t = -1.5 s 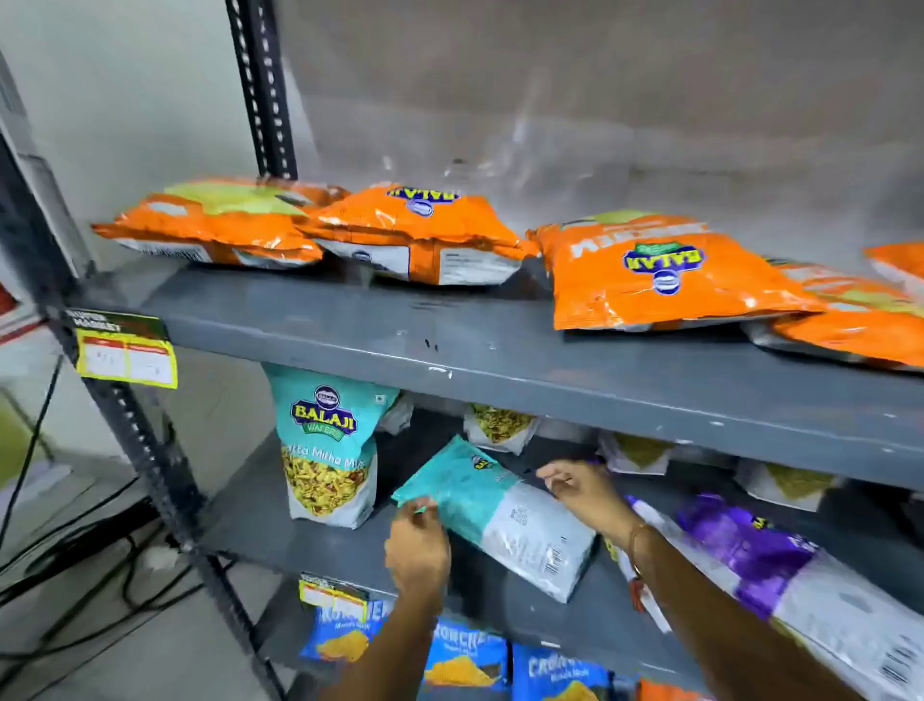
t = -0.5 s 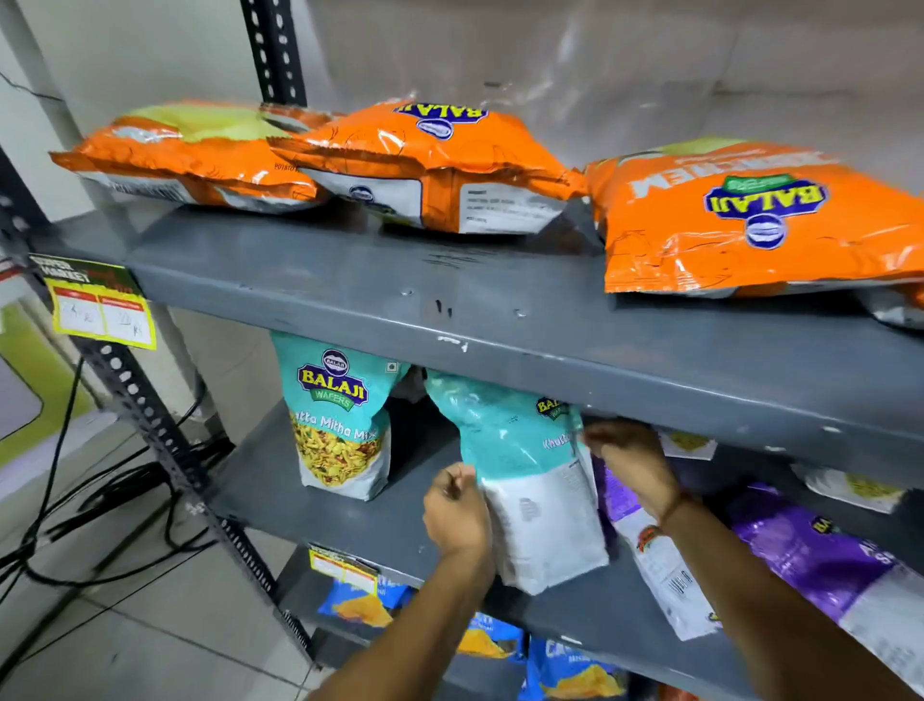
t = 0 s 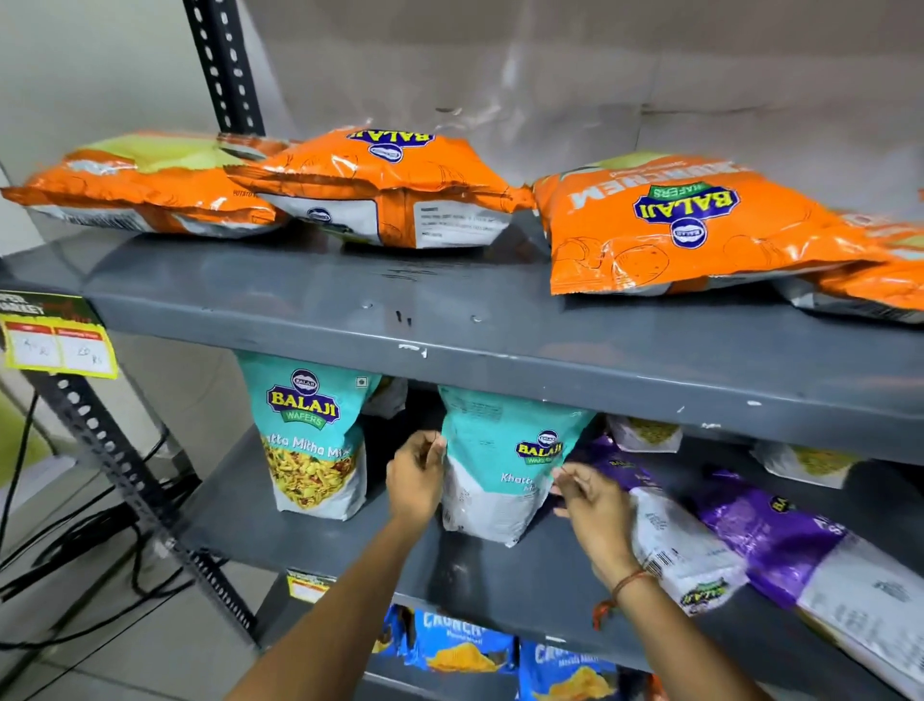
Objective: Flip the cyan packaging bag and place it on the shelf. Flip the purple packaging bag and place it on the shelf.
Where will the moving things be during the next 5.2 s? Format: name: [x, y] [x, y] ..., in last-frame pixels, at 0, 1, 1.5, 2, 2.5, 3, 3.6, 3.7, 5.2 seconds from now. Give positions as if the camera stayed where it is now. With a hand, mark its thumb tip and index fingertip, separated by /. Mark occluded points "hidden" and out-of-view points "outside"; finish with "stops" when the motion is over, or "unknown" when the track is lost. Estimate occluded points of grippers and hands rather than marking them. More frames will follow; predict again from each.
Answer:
cyan Balaji snack pouch: [501, 463] [524, 483] [508, 478] stops
purple Aloo Sev pouch: [664, 532] [664, 532] [664, 532] [664, 532] [682, 533] [696, 543] [744, 511] [734, 510] [704, 519]
purple Aloo Sev pouch: [819, 575] [819, 575] [819, 575] [819, 575] [819, 575] [819, 575] [819, 575] [819, 575] [789, 594]
left hand: [441, 438]/[444, 443] [465, 430]/[469, 416] [461, 447]/[475, 444] [528, 526]/[532, 537] [610, 522]/[601, 535] [609, 533]/[614, 538] [637, 504]/[645, 511] [637, 504]/[642, 510] [766, 599]/[767, 599]
right hand: [557, 476]/[551, 478] [536, 510]/[540, 476] [546, 498]/[539, 478] [647, 500]/[640, 474] [697, 503]/[697, 526] [693, 511]/[698, 528] [778, 523]/[760, 524] [767, 518]/[757, 512] [882, 518]/[873, 511]

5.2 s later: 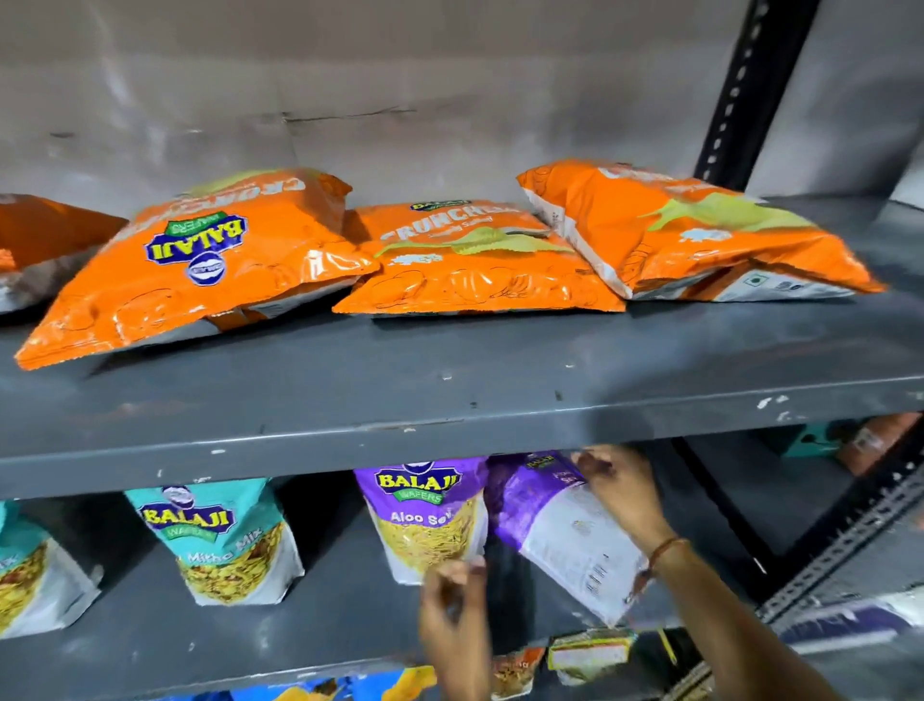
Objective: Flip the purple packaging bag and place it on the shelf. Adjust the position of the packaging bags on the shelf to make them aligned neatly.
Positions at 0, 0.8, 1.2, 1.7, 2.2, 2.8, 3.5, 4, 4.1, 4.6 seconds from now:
purple Aloo Sev pouch: [567, 532] [571, 493] [586, 476] [620, 491] [635, 478] [609, 469] [600, 468] [630, 487] stops
left hand: [478, 568]/[471, 571] [553, 511]/[558, 518] [559, 486]/[567, 495] [658, 576]/[653, 555] [629, 501]/[598, 453] [609, 492]/[580, 463] [601, 538]/[565, 509] [466, 564]/[424, 556] [436, 566]/[367, 547] [428, 569]/[397, 527]
right hand: [575, 460]/[570, 455] [641, 461]/[626, 459] [668, 472]/[659, 472] [640, 548]/[664, 497] [675, 504]/[671, 481] [639, 509]/[634, 463] [633, 547]/[631, 491] [584, 554]/[605, 493] [521, 567]/[533, 496] [448, 581]/[476, 534]

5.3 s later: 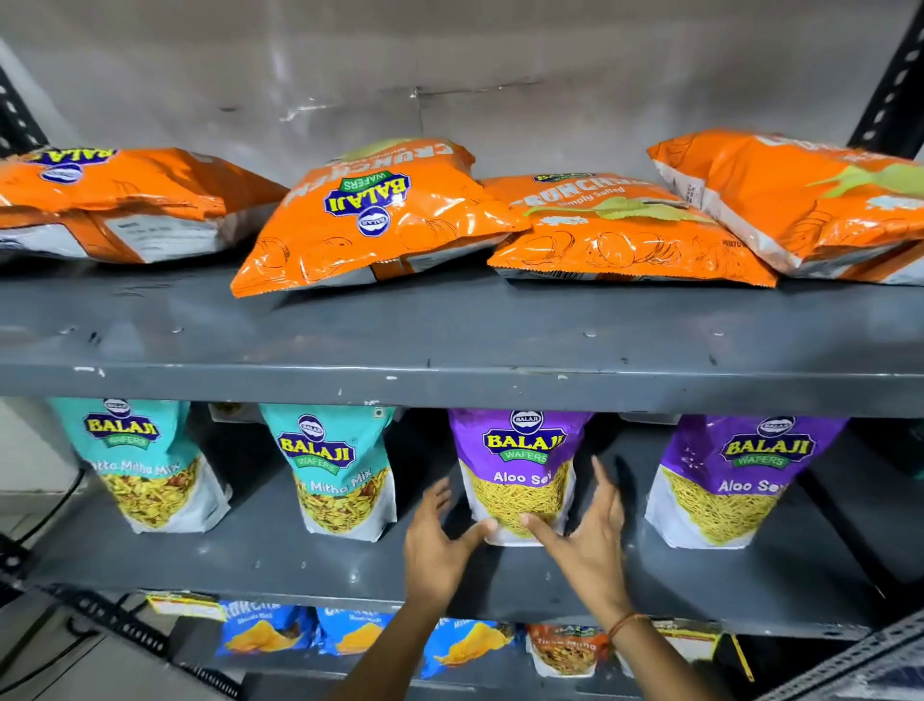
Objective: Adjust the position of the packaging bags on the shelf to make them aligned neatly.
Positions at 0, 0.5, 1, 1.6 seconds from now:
left hand: [496, 523]/[452, 484] [337, 521]/[292, 469] [306, 525]/[296, 482] [145, 527]/[104, 488]
right hand: [521, 520]/[589, 459] [366, 544]/[399, 475] [339, 543]/[357, 499] [164, 535]/[220, 470]

